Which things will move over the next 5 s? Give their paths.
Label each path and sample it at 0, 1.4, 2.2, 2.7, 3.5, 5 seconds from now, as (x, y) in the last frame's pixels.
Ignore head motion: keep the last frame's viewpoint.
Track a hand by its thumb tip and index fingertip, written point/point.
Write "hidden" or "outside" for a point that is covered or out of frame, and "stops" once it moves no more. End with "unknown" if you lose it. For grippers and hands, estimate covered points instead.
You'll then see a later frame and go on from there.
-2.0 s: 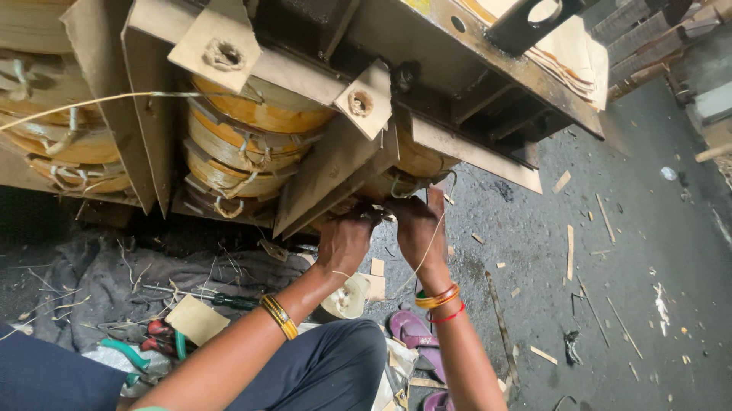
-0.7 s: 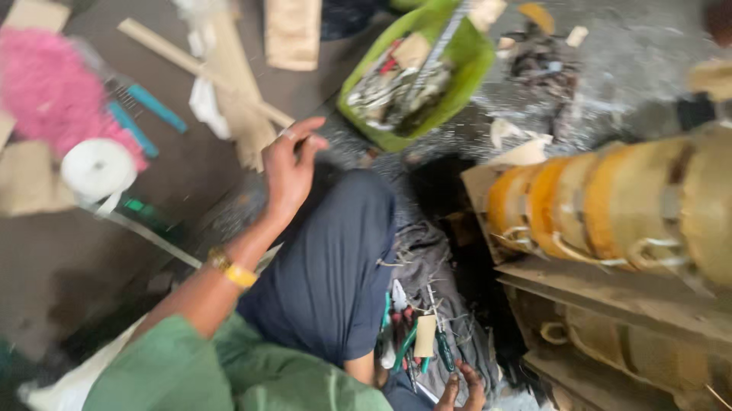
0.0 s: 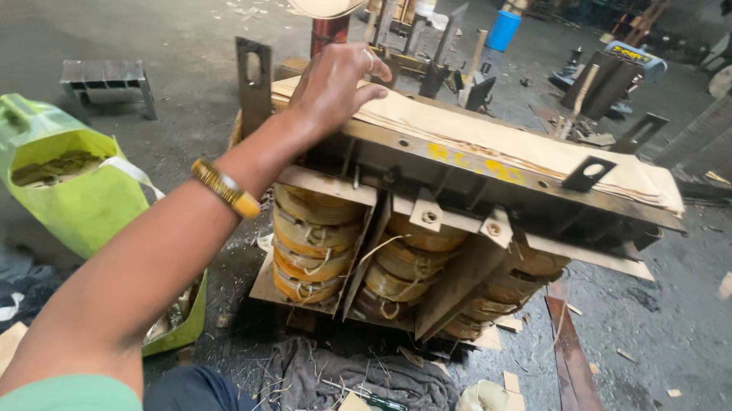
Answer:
long tan paper strip: (469, 128) (281, 380) outside outside outside outside
left hand: (386, 94)/(386, 75) outside outside/(325, 407) outside outside/(422, 407) outside
right hand: (421, 402)/(418, 388) (391, 306)/(381, 292) (386, 407)/(387, 382) (413, 398)/(408, 398) outside outside

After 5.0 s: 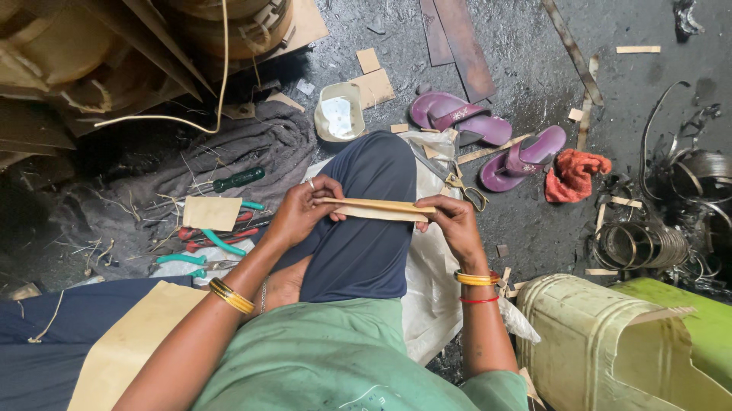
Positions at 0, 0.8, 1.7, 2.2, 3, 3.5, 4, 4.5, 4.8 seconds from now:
short folded tan paper piece: (375, 209) (381, 201) (284, 254) (200, 274) (234, 252) (272, 227) (344, 94) (326, 53) (305, 42)
left hand: (339, 203)/(341, 197) (348, 213)/(357, 207) (248, 287)/(255, 276) (165, 297)/(200, 284) (215, 199)/(221, 171) (261, 172)/(264, 144) (280, 16)/outside outside outside
right hand: (422, 209)/(415, 203) (416, 192)/(423, 180) (357, 144)/(366, 110) (334, 156)/(328, 120) (269, 258)/(245, 212) (319, 177)/(288, 132) (347, 31)/(328, 27) outside outside

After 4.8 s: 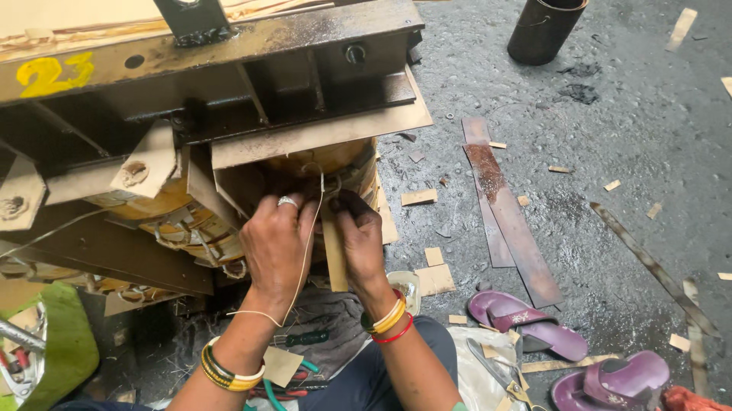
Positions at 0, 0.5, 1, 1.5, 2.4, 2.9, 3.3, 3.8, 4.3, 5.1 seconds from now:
short folded tan paper piece: (334, 249) (352, 231) hidden hidden (333, 203) (352, 189) (342, 170) (337, 184) (333, 190) hidden
left hand: (311, 207)/(301, 202) (322, 202)/(306, 212) (307, 218)/(325, 197) (320, 210)/(317, 216) (321, 206)/(315, 210) (324, 203)/(316, 195) (325, 209)/(319, 199) (323, 220)/(319, 208) (331, 218)/(344, 220) (333, 231)/(322, 234)
right hand: (337, 210)/(328, 197) (342, 207)/(331, 194) (344, 209)/(334, 197) (342, 215)/(333, 192) (349, 193)/(335, 188) (357, 203)/(342, 196) (341, 203)/(319, 195) (353, 203)/(325, 197) stops

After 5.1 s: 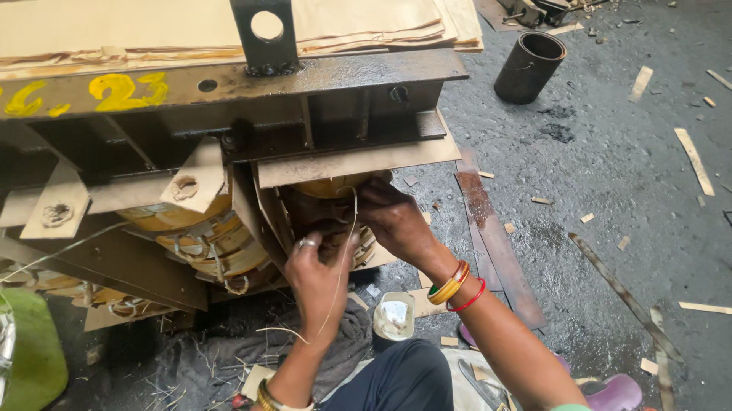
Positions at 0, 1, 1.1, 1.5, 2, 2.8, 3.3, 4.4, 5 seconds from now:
short folded tan paper piece: hidden (337, 257) (338, 250) (332, 199) (341, 208) (341, 257) (354, 217) (342, 242) (356, 213)
left hand: (349, 246)/(336, 249) (338, 243)/(340, 228) (334, 236)/(339, 222) (347, 228)/(341, 246) (340, 240)/(341, 232) (338, 235)/(350, 241) (337, 229)/(336, 220) (335, 226)/(325, 254) (340, 230)/(335, 217)
right hand: (365, 222)/(354, 216) (361, 232)/(351, 220) (362, 229)/(355, 215) (363, 226)/(364, 209) (359, 227)/(349, 218) (363, 243)/(367, 237) (362, 225)/(371, 217) (373, 240)/(367, 231) (359, 229)/(366, 231)

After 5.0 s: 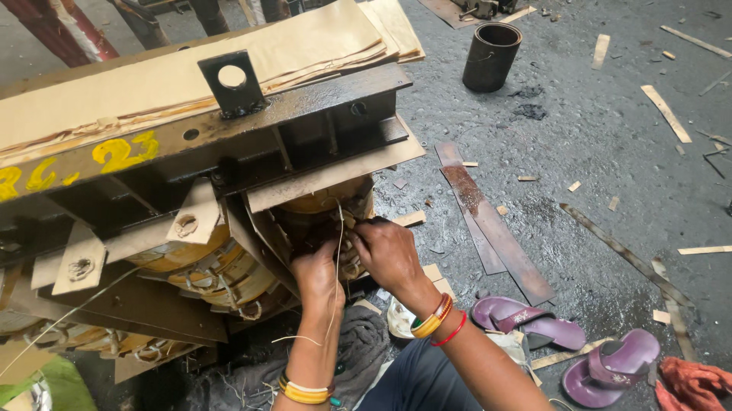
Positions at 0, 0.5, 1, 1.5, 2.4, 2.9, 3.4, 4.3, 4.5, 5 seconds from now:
short folded tan paper piece: (347, 221) hidden hidden hidden (338, 238) (322, 246) (326, 236) hidden hidden hidden
left hand: (334, 240)/(328, 228) (329, 236)/(328, 257) (332, 241)/(345, 250) (336, 234)/(324, 242) (333, 244)/(332, 238) (325, 245)/(331, 243) (330, 236)/(331, 222) (345, 229)/(342, 218) (347, 229)/(347, 217) (351, 231)/(352, 217)
right hand: (351, 235)/(358, 237) (345, 246)/(349, 245) (343, 234)/(351, 254) (372, 242)/(363, 232) (387, 337)/(397, 312) (320, 248)/(310, 240) (321, 243)/(305, 235) (346, 216)/(336, 197) (352, 212)/(342, 201) (362, 212)/(354, 200)

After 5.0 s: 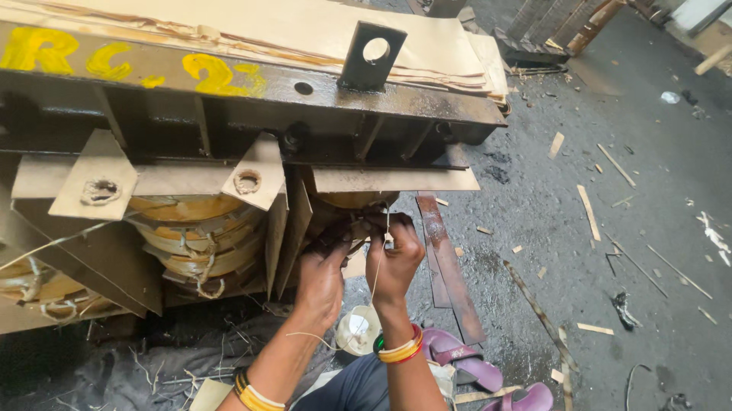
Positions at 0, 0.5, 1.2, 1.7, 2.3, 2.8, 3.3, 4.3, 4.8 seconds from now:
left hand: (350, 241)/(352, 226) (354, 236)/(355, 236) (353, 241)/(350, 235) (341, 240)/(336, 238) (346, 240)/(334, 248) (324, 245)/(329, 245) (329, 247)/(326, 253) (334, 238)/(323, 258) (343, 237)/(328, 257)
right hand: (377, 228)/(374, 215) (370, 264)/(377, 256) (372, 267)/(370, 229) (369, 244)/(363, 209) (362, 245)/(366, 236) (368, 254)/(384, 233) (347, 237)/(352, 235) (366, 240)/(350, 236) (360, 239)/(356, 219)

